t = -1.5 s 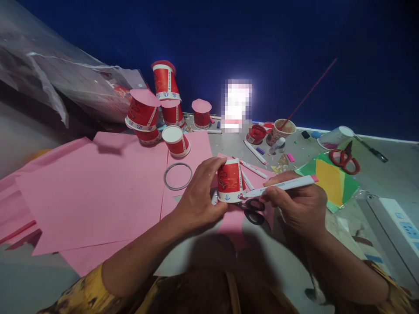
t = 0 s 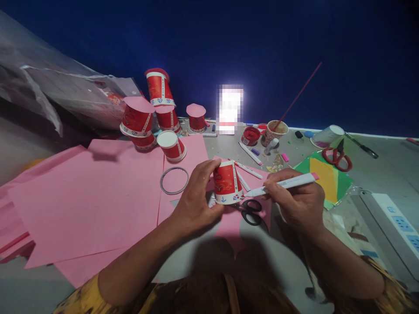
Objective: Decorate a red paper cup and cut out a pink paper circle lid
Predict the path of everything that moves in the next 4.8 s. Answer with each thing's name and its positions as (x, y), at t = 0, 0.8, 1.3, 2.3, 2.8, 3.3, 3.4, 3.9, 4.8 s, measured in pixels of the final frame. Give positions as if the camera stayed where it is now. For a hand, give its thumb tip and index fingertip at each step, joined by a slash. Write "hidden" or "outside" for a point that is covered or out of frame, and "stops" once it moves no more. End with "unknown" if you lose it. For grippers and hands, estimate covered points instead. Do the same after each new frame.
red patterned paper cup: (227, 182) (225, 186) (225, 187) (225, 189) (224, 190) (224, 190) (225, 190) (223, 187) (219, 183)
white marker with pink end: (282, 185) (266, 195) (263, 195) (269, 191) (267, 197) (266, 197) (267, 195) (277, 189) (268, 196)
left hand: (219, 196)/(224, 162) (225, 201)/(228, 167) (222, 202)/(229, 169) (226, 204)/(230, 170) (233, 207)/(228, 171) (231, 203)/(229, 170) (231, 204)/(229, 170) (232, 201)/(226, 168) (225, 196)/(219, 163)
right hand: (264, 183)/(265, 190) (249, 194)/(251, 199) (246, 194)/(248, 199) (252, 190)/(253, 198) (247, 194)/(250, 202) (248, 192)/(249, 202) (250, 190)/(252, 201) (259, 188)/(260, 190) (250, 196)/(251, 197)

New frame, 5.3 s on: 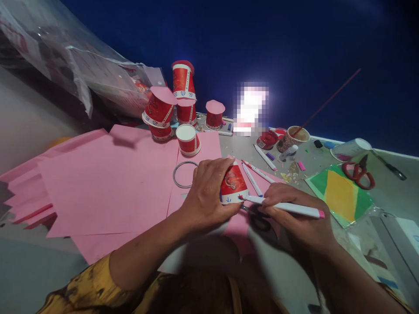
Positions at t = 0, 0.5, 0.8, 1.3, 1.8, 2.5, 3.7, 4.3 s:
white marker with pink end: (283, 206) (281, 208) (289, 205) (282, 209) (288, 205) (287, 209) (292, 207) (289, 211)
left hand: (238, 199)/(238, 161) (237, 199)/(238, 163) (238, 198)/(238, 163) (238, 199)/(239, 163) (240, 198)/(240, 163) (241, 202)/(242, 164) (243, 203)/(244, 168) (243, 202)/(247, 168)
right hand: (264, 205)/(265, 209) (265, 206)/(262, 211) (270, 205)/(270, 208) (265, 206)/(264, 212) (271, 202)/(270, 204) (267, 207)/(267, 212) (271, 202)/(270, 209) (267, 201)/(270, 215)

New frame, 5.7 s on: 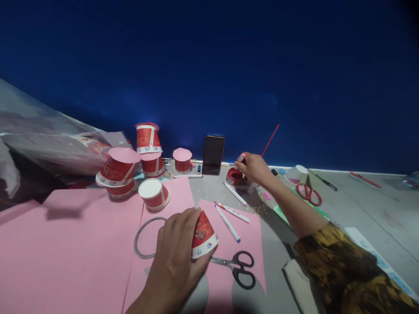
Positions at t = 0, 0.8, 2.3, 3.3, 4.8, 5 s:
red patterned paper cup: (203, 234) (208, 233) (213, 242) (215, 243) (217, 249) (215, 247)
white marker with pink end: (240, 160) (277, 234) (271, 259) (264, 265) (278, 259) (277, 253)
left hand: (206, 239)/(201, 211) (219, 250)/(204, 212) (225, 260)/(214, 218) (227, 263)/(216, 219) (226, 270)/(220, 222) (225, 266)/(217, 220)
right hand: (236, 164)/(236, 166) (258, 228)/(261, 229) (252, 254)/(253, 264) (248, 259)/(248, 272) (258, 255)/(259, 266) (259, 249)/(260, 256)

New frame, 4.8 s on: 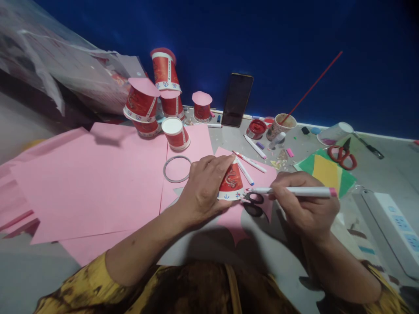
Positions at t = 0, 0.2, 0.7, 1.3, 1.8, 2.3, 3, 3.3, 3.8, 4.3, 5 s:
red patterned paper cup: (230, 181) (229, 179) (225, 175) (226, 170) (225, 163) (213, 155) (220, 162) (222, 165) (222, 166) stops
white marker with pink end: (293, 191) (292, 187) (278, 177) (273, 171) (290, 165) (299, 147) (286, 89) (267, 89) (253, 84) (252, 83) (286, 102)
left hand: (237, 198)/(237, 158) (236, 195)/(234, 156) (235, 198)/(230, 154) (231, 187)/(222, 151) (217, 180)/(219, 143) (210, 169)/(205, 136) (217, 172)/(209, 143) (217, 177)/(214, 146) (213, 180)/(213, 145) (215, 180)/(213, 145) (224, 176)/(217, 146)
right hand: (271, 187)/(270, 194) (274, 183)/(273, 188) (263, 177)/(262, 175) (265, 169)/(262, 171) (283, 157)/(277, 165) (292, 141)/(288, 150) (277, 81)/(273, 101) (258, 90)/(258, 100) (246, 92)/(251, 86) (245, 89)/(250, 84) (277, 95)/(277, 105)

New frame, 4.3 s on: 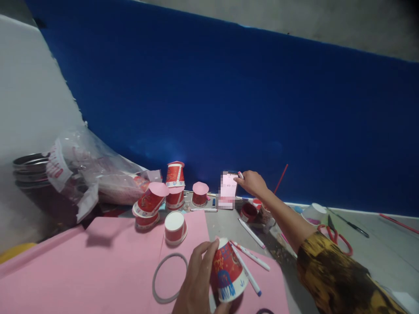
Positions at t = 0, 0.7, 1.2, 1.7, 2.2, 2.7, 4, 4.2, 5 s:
red patterned paper cup: (228, 270) (230, 271) (230, 270) (231, 271) (231, 270) (228, 266) (237, 278) (238, 278) (239, 281)
white marker with pink end: (241, 176) (270, 195) (255, 202) (254, 200) (271, 201) (288, 256) (297, 294) stops
left hand: (220, 292)/(217, 241) (231, 286)/(220, 242) (227, 290)/(220, 243) (229, 288)/(220, 243) (228, 286)/(220, 242) (227, 292)/(220, 242) (225, 310)/(232, 250) (225, 313)/(233, 250) outside/(235, 252)
right hand: (237, 180)/(240, 176) (262, 190)/(263, 196) (250, 202)/(251, 205) (248, 203)/(251, 206) (266, 199)/(267, 203) (289, 255)/(290, 254) (279, 294)/(282, 296) (277, 298)/(279, 297) (276, 295)/(280, 300)

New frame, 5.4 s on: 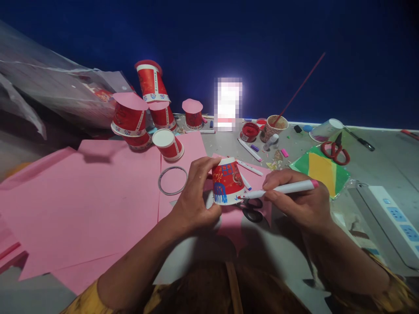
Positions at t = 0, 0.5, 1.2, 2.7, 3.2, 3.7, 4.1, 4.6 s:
white marker with pink end: (278, 190) (282, 194) (285, 201) (286, 200) (284, 205) (282, 203) (282, 206) (290, 197)
right hand: (263, 191)/(263, 193) (266, 198)/(267, 203) (269, 204)/(270, 209) (269, 201)/(270, 209) (267, 204)/(266, 210) (263, 203)/(263, 207) (260, 205)/(263, 208) (272, 201)/(271, 203)

